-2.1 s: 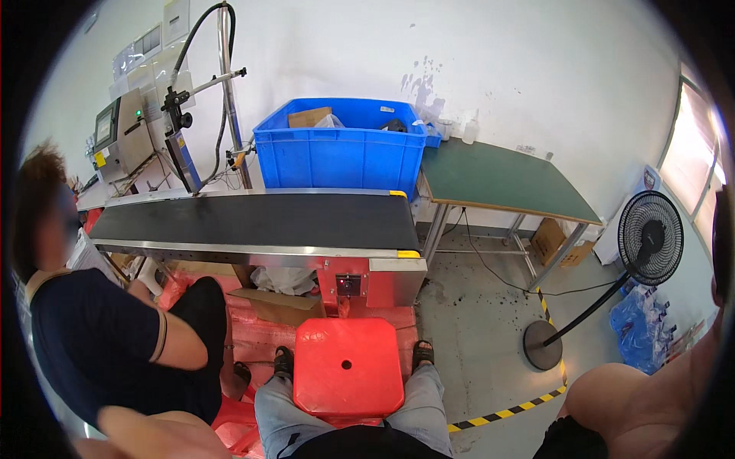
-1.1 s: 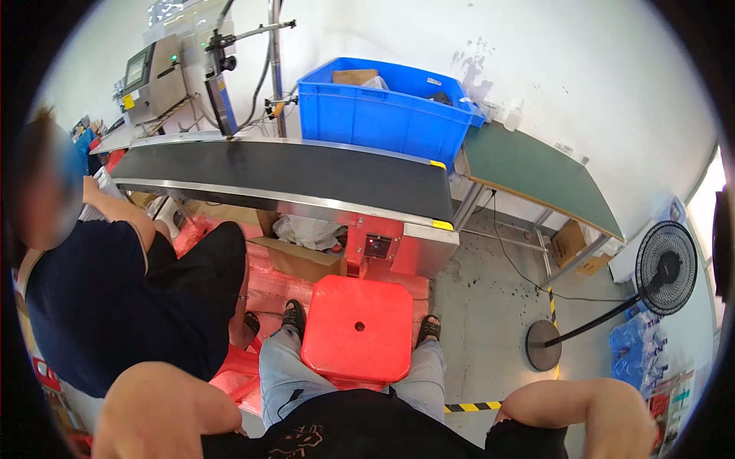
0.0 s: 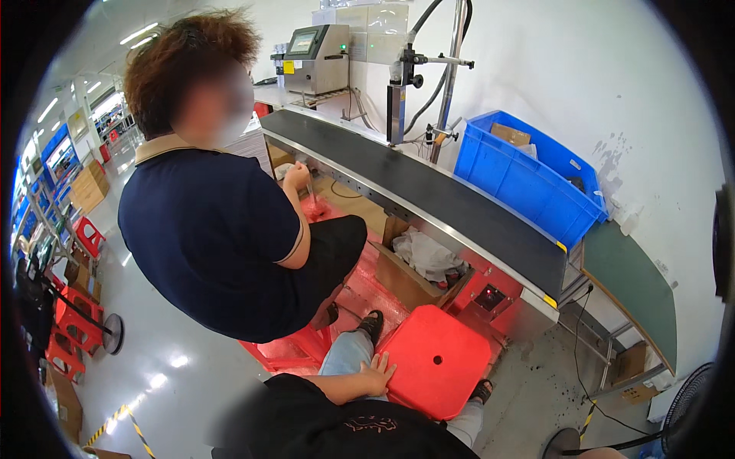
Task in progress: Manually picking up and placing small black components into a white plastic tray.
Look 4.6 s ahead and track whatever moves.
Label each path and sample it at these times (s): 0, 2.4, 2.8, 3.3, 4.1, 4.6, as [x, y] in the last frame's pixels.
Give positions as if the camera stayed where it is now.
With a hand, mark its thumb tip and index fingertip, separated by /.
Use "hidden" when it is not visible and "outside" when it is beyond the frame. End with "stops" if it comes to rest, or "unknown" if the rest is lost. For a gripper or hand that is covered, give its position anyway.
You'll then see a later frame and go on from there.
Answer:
right hand: outside [425, 424]/[437, 399] unknown

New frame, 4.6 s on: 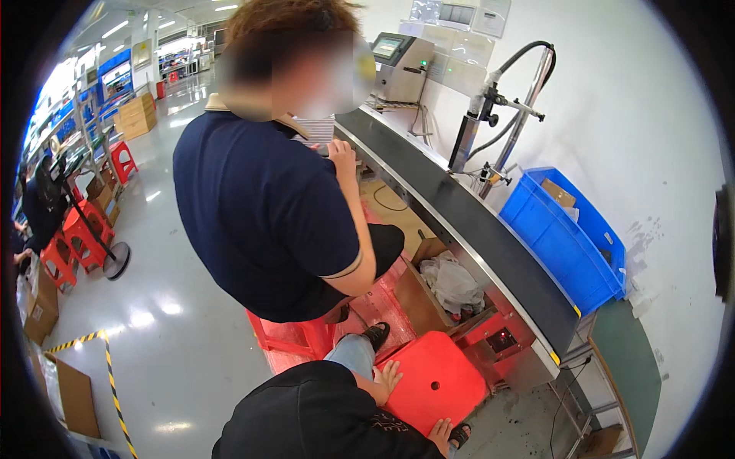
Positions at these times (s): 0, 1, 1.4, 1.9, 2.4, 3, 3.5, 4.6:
left hand: [381, 400]/[400, 372] [379, 405]/[402, 382] [372, 402]/[397, 376] [361, 406]/[384, 369] [372, 403]/[384, 369] [394, 415]/[405, 385] unknown
right hand: [433, 432]/[442, 420] [432, 435]/[442, 424] [414, 437]/[440, 423] [394, 416]/[411, 406] [396, 418]/[403, 414] [403, 418]/[419, 406] [408, 419]/[433, 405] [477, 431]/[480, 439]

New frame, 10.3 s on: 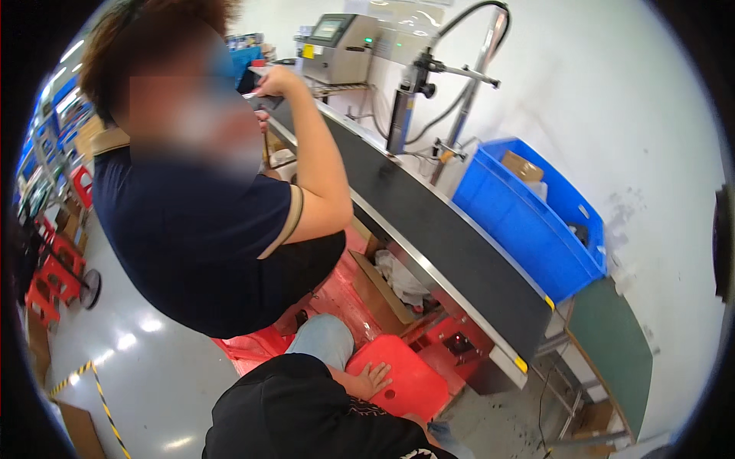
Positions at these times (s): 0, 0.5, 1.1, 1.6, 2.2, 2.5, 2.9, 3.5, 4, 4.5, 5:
left hand: [368, 399]/[393, 379] [348, 398]/[375, 375] [348, 400]/[363, 369] unknown
right hand: [387, 426]/[399, 425] [384, 431]/[396, 426] [375, 439]/[389, 427] unknown

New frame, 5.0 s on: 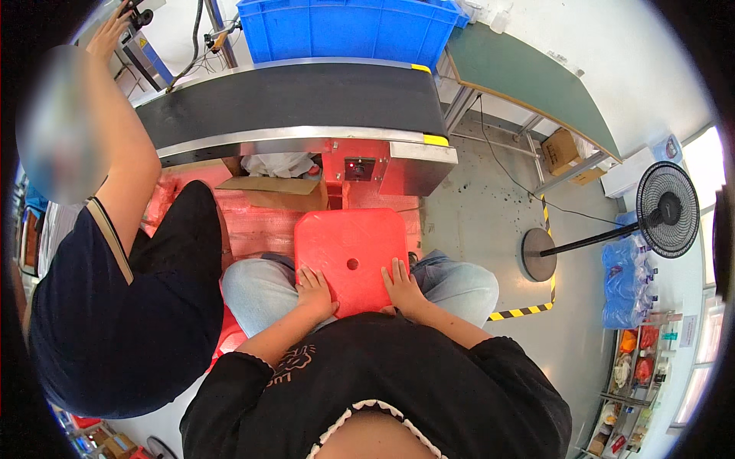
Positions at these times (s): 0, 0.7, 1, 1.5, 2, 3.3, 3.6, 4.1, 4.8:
right hand: [383, 308]/[385, 267] [384, 310]/[385, 267] [384, 310]/[386, 267] [385, 307]/[385, 267] [386, 303]/[385, 267] [385, 307]/[386, 266] [386, 306]/[386, 265] [387, 295]/[386, 265] [377, 291]/[369, 272]

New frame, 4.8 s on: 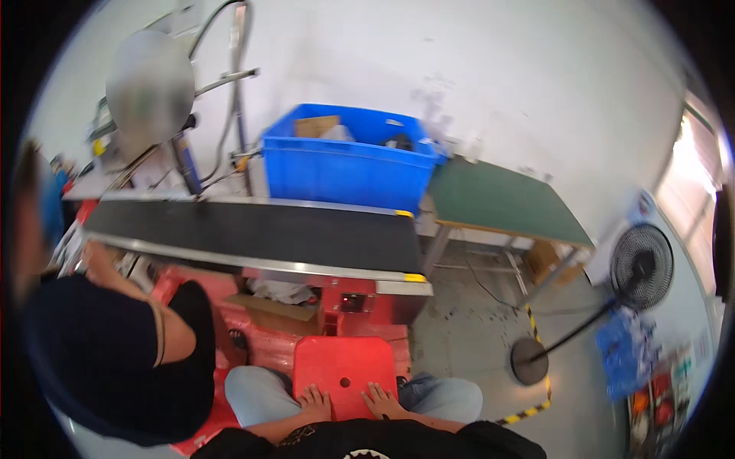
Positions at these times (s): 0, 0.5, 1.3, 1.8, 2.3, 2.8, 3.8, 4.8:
left hand: [329, 408]/[324, 391] [338, 403]/[333, 389] [337, 413]/[330, 393] [341, 426]/[327, 393] [346, 423]/[331, 390] [338, 406]/[335, 391] stops

